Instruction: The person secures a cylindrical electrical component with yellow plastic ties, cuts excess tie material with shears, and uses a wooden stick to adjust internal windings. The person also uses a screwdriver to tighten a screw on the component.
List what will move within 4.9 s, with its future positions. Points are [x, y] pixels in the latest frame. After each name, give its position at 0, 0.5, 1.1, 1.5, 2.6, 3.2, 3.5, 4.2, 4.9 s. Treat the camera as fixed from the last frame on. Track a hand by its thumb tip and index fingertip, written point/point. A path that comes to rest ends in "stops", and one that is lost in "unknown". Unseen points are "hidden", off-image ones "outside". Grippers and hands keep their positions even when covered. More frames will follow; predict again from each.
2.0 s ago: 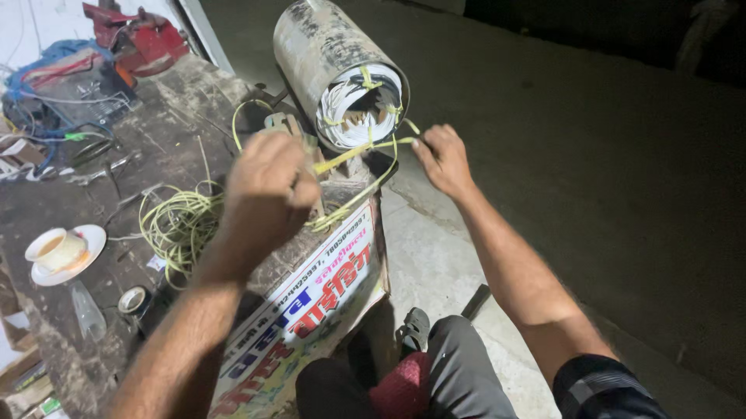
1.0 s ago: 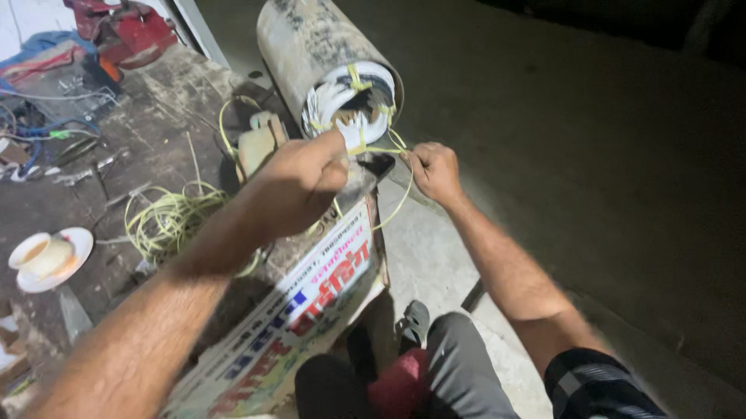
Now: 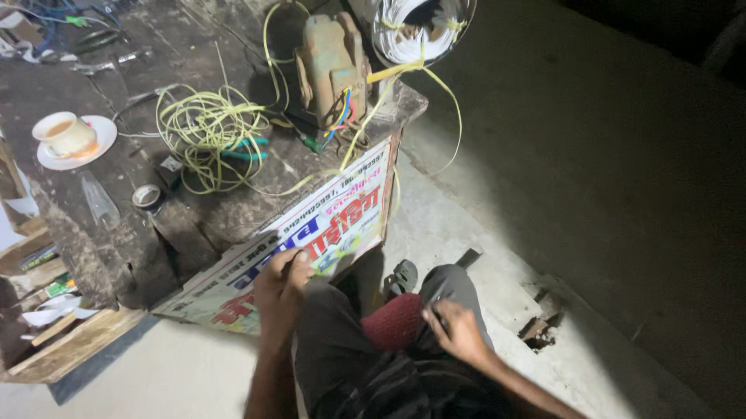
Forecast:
large metal shears: [344, 136] [357, 145] [440, 223] [510, 263] [467, 100] [459, 62] [461, 64] [478, 78] [487, 122]
left hand: [302, 258]/[304, 252] [344, 242]/[347, 235] [446, 158]/[410, 92] [439, 134]/[423, 90] [402, 59]/[395, 62] [395, 63]/[391, 66] [395, 64]/[389, 65] [402, 42]/[414, 34] [402, 65]/[396, 66]
right hand: [426, 313]/[427, 310] [364, 151]/[358, 134] [436, 229]/[442, 230] [504, 294]/[511, 294] [429, 135]/[450, 127] [418, 97]/[443, 83] [418, 100]/[440, 85] [434, 106]/[457, 90] [437, 147]/[455, 136]

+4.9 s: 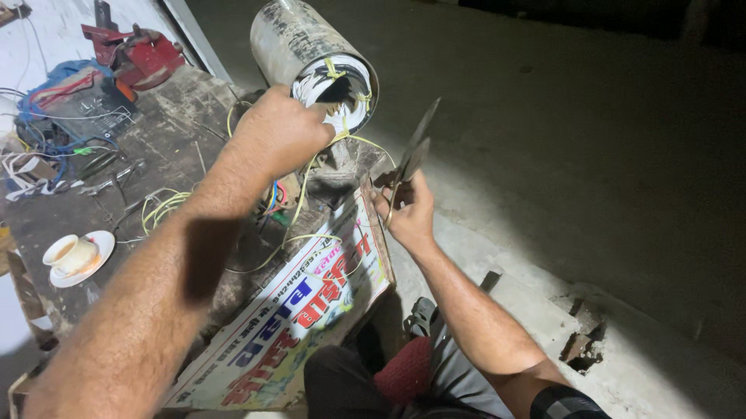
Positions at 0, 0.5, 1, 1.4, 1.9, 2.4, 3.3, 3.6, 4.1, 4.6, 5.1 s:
large metal shears: [407, 163] [386, 159] [381, 161] [388, 160] [393, 171] [361, 151] [373, 155] [373, 147] [377, 148] [417, 188] [457, 215]
yellow plastic tie strip: [305, 180] [305, 180] [305, 180] [305, 180] [305, 180] [305, 180] [305, 180] [305, 180] [325, 190] [389, 164] [389, 164]
left hand: [312, 137]/[308, 138] [314, 143]/[308, 139] [319, 140]/[317, 136] [314, 135]/[319, 129] [317, 135]/[315, 133] [315, 128]/[313, 128] [322, 139]/[320, 139] [322, 138]/[318, 139] [315, 132]/[316, 130] [343, 182]/[337, 156] [369, 194]/[320, 166]
right hand: [374, 194]/[388, 179] [353, 192]/[368, 180] [351, 196]/[369, 191] [363, 198]/[378, 193] [358, 215]/[370, 203] [322, 207]/[329, 183] [319, 202]/[330, 181] [323, 183]/[332, 166] [329, 198]/[341, 182] [390, 239]/[400, 232] [444, 255]/[448, 251]

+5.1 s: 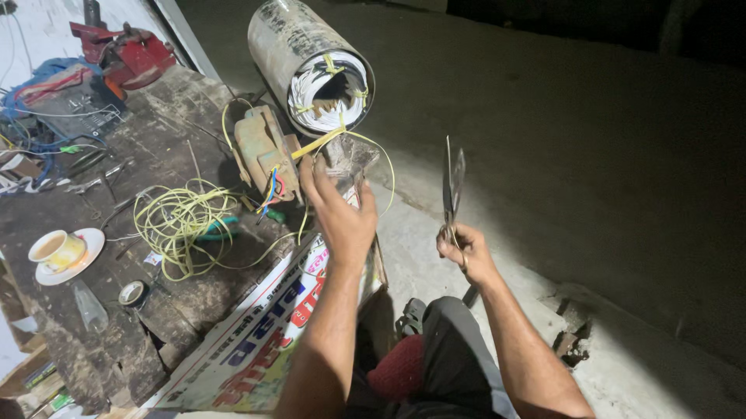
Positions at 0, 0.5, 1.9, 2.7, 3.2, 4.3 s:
large metal shears: [451, 207] [430, 198] [358, 169] [357, 168] [357, 159] [357, 215]
yellow plastic tie strip: [382, 155] [361, 159] [348, 172] [342, 169] [353, 179] [307, 316]
left hand: [366, 182]/[319, 154] [393, 154]/[370, 145] [351, 197]/[358, 207] [338, 191]/[351, 200] [355, 205]/[359, 212] [308, 333]/[306, 336]
right hand: [438, 246]/[442, 243] [433, 240]/[432, 236] [396, 202]/[350, 206] [391, 210]/[366, 225] [387, 206]/[347, 208] [366, 244]/[386, 232]

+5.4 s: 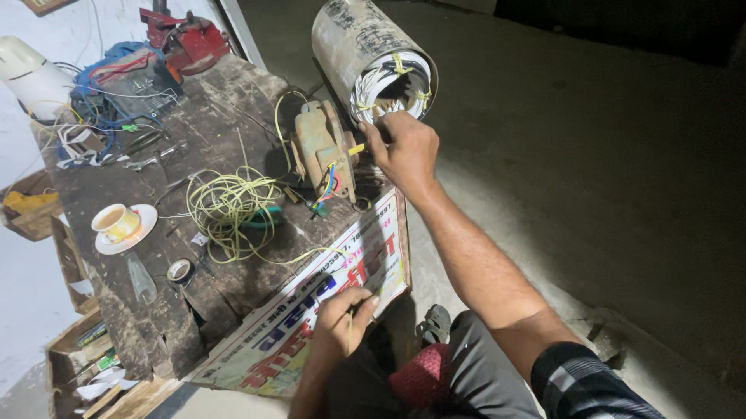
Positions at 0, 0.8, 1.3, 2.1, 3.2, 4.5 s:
yellow plastic tie strip: [350, 291] [350, 303] [375, 265] [339, 263] stops
left hand: [375, 299]/[372, 298] [349, 281]/[354, 296] [321, 292]/[327, 298] [336, 301]/[336, 299] [250, 250]/[248, 231] [103, 417]/[109, 415]
right hand: [364, 125]/[381, 129] [362, 299]/[350, 296] [394, 267]/[395, 260] [403, 181]/[406, 181] [437, 364]/[434, 361] [222, 332]/[206, 320]

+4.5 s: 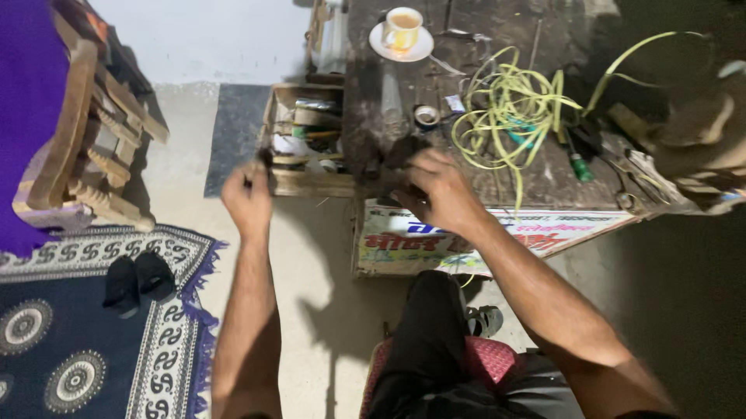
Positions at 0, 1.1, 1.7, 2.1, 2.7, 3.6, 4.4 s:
long wooden stick: hidden [215, 144] [175, 163] [389, 133] outside outside outside
left hand: [259, 167]/[262, 169] [225, 143]/[213, 134] [130, 191]/[127, 175] [279, 268]/[284, 252] [549, 406]/[569, 371] outside outside
right hand: [399, 196]/[399, 176] [382, 213]/[383, 172] [379, 210]/[385, 173] [473, 184]/[481, 153] outside outside outside

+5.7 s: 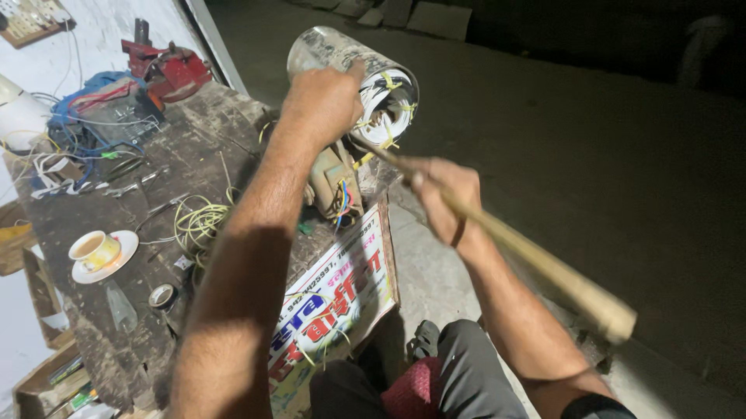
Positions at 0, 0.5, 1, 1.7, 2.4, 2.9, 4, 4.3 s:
cylindrical motor stator with white windings: [356, 84] [363, 86] [364, 79] [371, 79] [371, 85] stops
long wooden stick: [484, 221] [519, 163] [503, 208] [473, 238] [485, 237] [476, 252] [507, 229] [496, 244]
left hand: [352, 96]/[358, 61] [354, 106]/[358, 76] [352, 103]/[358, 60] [346, 105]/[357, 62] [345, 148]/[395, 80] [343, 141]/[391, 76] [373, 133]/[365, 64] [372, 130]/[365, 61]
right hand: [418, 176]/[403, 160] [430, 142]/[412, 141] [435, 180]/[422, 172] [422, 209]/[404, 190] [423, 214]/[409, 194] [433, 227]/[412, 201] [467, 182]/[469, 158] [462, 190]/[462, 171]

